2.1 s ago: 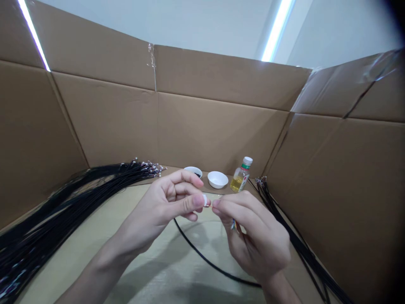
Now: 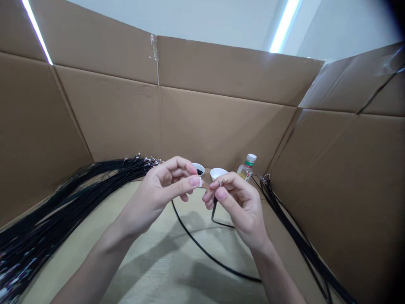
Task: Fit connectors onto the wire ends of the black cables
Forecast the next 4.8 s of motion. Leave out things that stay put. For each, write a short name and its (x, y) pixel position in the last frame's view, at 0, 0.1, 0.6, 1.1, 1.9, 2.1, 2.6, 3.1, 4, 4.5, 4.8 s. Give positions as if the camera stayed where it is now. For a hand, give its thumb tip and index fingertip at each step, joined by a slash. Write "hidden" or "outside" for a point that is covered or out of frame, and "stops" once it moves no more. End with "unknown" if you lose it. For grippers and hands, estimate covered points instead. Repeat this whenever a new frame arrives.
black cable with loose colored wire ends: (213, 220) (213, 221) (210, 226) (209, 225) (212, 233) (211, 233) (211, 232) (208, 234) (208, 235) (210, 239) (210, 240)
black cable with white connectors on both ends: (212, 258) (212, 258) (210, 256) (209, 256) (198, 265) (199, 264) (208, 255) (206, 256) (209, 255) stops
small white plastic connector: (200, 182) (201, 182) (198, 187) (199, 184) (196, 191) (194, 189) (194, 186) (189, 193) (187, 193) stops
left hand: (204, 179)/(198, 179) (203, 179)/(198, 182) (171, 184)/(169, 185) (173, 183)/(173, 183) (190, 186)/(183, 173) (190, 186)/(184, 174) (191, 178)/(206, 173) (185, 183)/(202, 184) (180, 186)/(206, 183) (181, 188)/(207, 185) (178, 188)/(204, 187)
right hand: (214, 190)/(212, 191) (214, 189)/(214, 193) (213, 188)/(217, 197) (214, 185)/(216, 194) (212, 187)/(215, 194) (211, 186)/(214, 193) (208, 187)/(207, 195) (198, 192)/(201, 199) (194, 194)/(199, 201) (192, 192)/(198, 196) (194, 190)/(199, 194)

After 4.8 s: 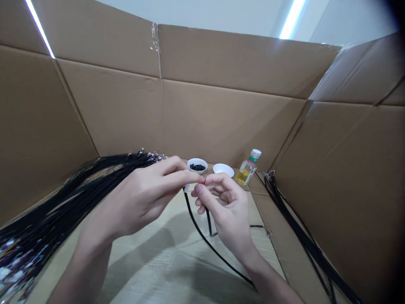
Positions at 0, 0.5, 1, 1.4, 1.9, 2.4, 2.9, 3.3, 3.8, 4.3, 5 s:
black cable with loose colored wire ends: (211, 234) (211, 232) (210, 233) (204, 232) (209, 224) (213, 223) (212, 226) (208, 224) (211, 223) (210, 223) (214, 226)
black cable with white connectors on both ends: (209, 246) (209, 241) (207, 247) (203, 245) (208, 252) (208, 262) (207, 260) (207, 259) (206, 260) (206, 261) (211, 259)
small white plastic connector: (187, 187) (192, 180) (204, 173) (215, 169) (213, 175) (212, 175) (209, 176) (206, 176) (204, 177) (203, 179) (208, 179)
left hand: (179, 182)/(206, 182) (179, 178)/(202, 176) (185, 178)/(210, 175) (203, 170)/(203, 165) (198, 169)/(208, 174) (208, 176)/(211, 177) (202, 174)/(203, 183) (201, 175)/(201, 184) (200, 167)/(198, 179) (205, 174)/(205, 188) (211, 174)/(208, 190)
right hand: (195, 184)/(200, 188) (203, 179)/(205, 182) (210, 179)/(211, 179) (226, 169)/(234, 167) (223, 173)/(227, 170) (214, 185)/(215, 180) (211, 186)/(215, 180) (211, 181)/(219, 182) (218, 181)/(234, 179) (214, 186)/(233, 182) (217, 187)/(239, 187)

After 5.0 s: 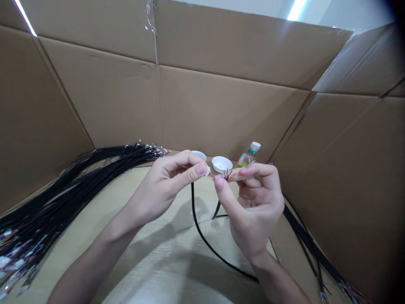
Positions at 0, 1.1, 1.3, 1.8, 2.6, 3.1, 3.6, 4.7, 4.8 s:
black cable with loose colored wire ends: (214, 217) (212, 215) (212, 215) (213, 212) (209, 212) (205, 212) (208, 210) (206, 216) (205, 215)
left hand: (211, 166)/(208, 182) (211, 165)/(211, 181) (212, 167)/(211, 181) (215, 167)/(213, 182) (212, 166)/(208, 181) (207, 169)/(201, 184) (196, 169)/(214, 155) (213, 175)/(216, 171) (214, 174)/(217, 174)
right hand: (218, 179)/(240, 178) (217, 177)/(237, 180) (217, 176)/(236, 179) (220, 177)/(246, 184) (215, 176)/(234, 173) (207, 181)/(230, 169) (215, 174)/(233, 165) (209, 179)/(226, 169) (208, 179)/(227, 170)

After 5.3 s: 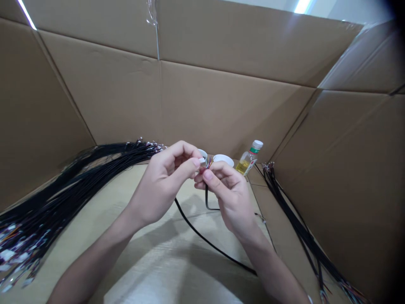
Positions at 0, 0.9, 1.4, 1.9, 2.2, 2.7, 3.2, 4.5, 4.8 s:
black cable with loose colored wire ends: (208, 208) (210, 218) (209, 211) (210, 212) (209, 212) (207, 211) (211, 211) (215, 211) (214, 212)
small white plastic connector: (202, 160) hidden hidden hidden hidden hidden (208, 171) (217, 171) (217, 170)
left hand: (203, 158)/(202, 168) (197, 170)/(212, 172) (202, 168)/(207, 172) (205, 169)/(210, 173) (205, 169)/(211, 173) (205, 173)/(208, 179) (211, 169)/(208, 164) (222, 169)/(194, 158) (221, 167)/(194, 158)
right hand: (203, 171)/(201, 173) (201, 174)/(200, 176) (207, 169)/(203, 169) (210, 169)/(208, 172) (213, 168)/(212, 169) (209, 172)/(209, 178) (212, 172)/(215, 183) (221, 172)/(224, 184) (221, 170)/(224, 185)

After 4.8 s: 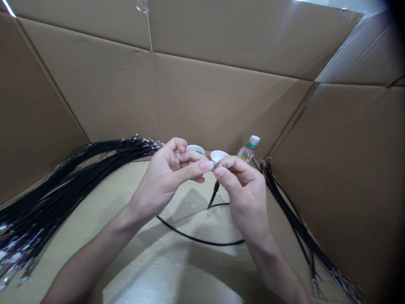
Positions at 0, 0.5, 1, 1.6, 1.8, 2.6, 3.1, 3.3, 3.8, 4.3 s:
black cable with loose colored wire ends: (208, 208) (209, 209) (207, 207) (203, 207) (202, 204) (206, 223) (209, 230) (208, 234) (211, 236) (211, 239)
small white plastic connector: (211, 165) (211, 166) (209, 167) (203, 161) (203, 160) (205, 163) (204, 158) (202, 158) (218, 153) (224, 156)
left hand: (215, 162)/(188, 153) (214, 162)/(180, 159) (214, 162)/(177, 163) (206, 157)/(173, 151) (205, 157)/(190, 146) (198, 161)/(205, 165) (159, 155)/(158, 156) (145, 187)/(143, 184) (152, 193)/(151, 191) (164, 182)/(162, 181)
right hand: (215, 165)/(218, 180) (213, 165)/(217, 180) (211, 166)/(214, 178) (213, 162)/(211, 169) (213, 160)/(212, 165) (205, 163)/(204, 167) (203, 166)/(206, 167) (202, 167)/(204, 169) (216, 162)/(217, 165) (221, 164)/(221, 170)

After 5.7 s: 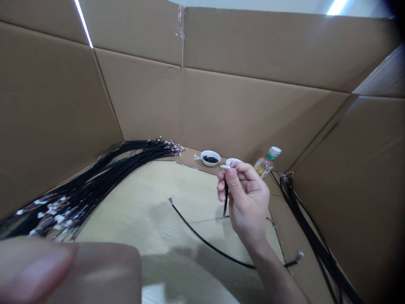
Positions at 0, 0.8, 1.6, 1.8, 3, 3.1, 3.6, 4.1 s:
black cable with loose colored wire ends: (225, 215) (239, 223) (234, 218) (234, 218) (223, 209) stops
small white plastic connector: (225, 167) (227, 169) (218, 176) (223, 175) (216, 177) (214, 178) (218, 174) (219, 176)
right hand: (226, 166)/(226, 170) (233, 170)/(229, 171) (221, 175)/(223, 171) (225, 175)/(229, 169) (216, 172)/(218, 182) (215, 173)/(217, 181) (221, 170)/(222, 183) (221, 182)/(224, 185)

